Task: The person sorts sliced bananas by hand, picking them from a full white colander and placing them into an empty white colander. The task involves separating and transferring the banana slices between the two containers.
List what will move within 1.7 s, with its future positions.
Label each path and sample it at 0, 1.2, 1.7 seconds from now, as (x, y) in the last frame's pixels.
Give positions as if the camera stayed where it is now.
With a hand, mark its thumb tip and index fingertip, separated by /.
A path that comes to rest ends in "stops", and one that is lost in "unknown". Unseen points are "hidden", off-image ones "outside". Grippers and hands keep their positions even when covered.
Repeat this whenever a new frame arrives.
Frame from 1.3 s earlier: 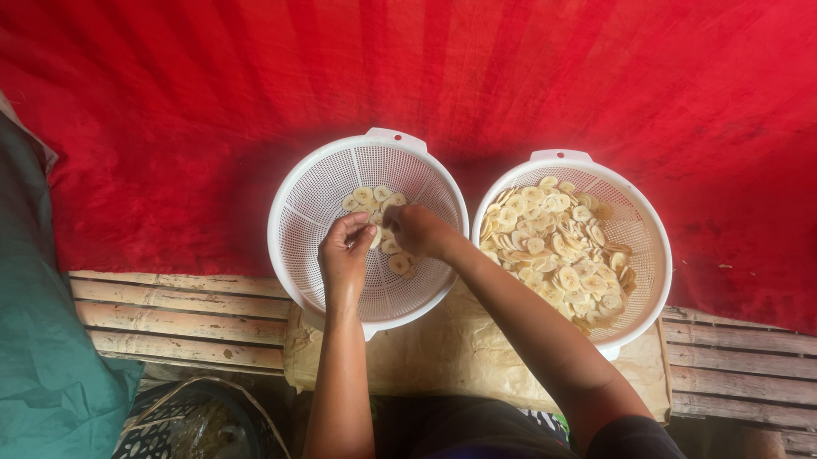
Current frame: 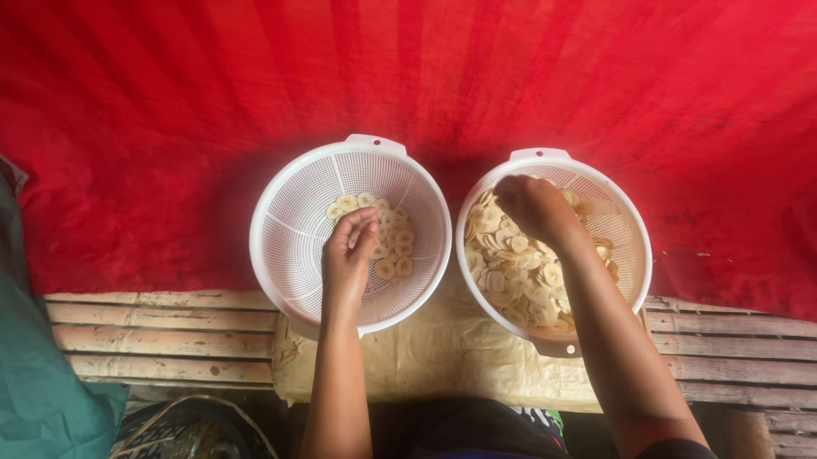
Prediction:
left hand: (377, 226)/(378, 213) (456, 240)/(458, 228) (473, 231)/(471, 227)
right hand: (494, 200)/(491, 192) (492, 226)/(487, 206) (486, 238)/(477, 218)

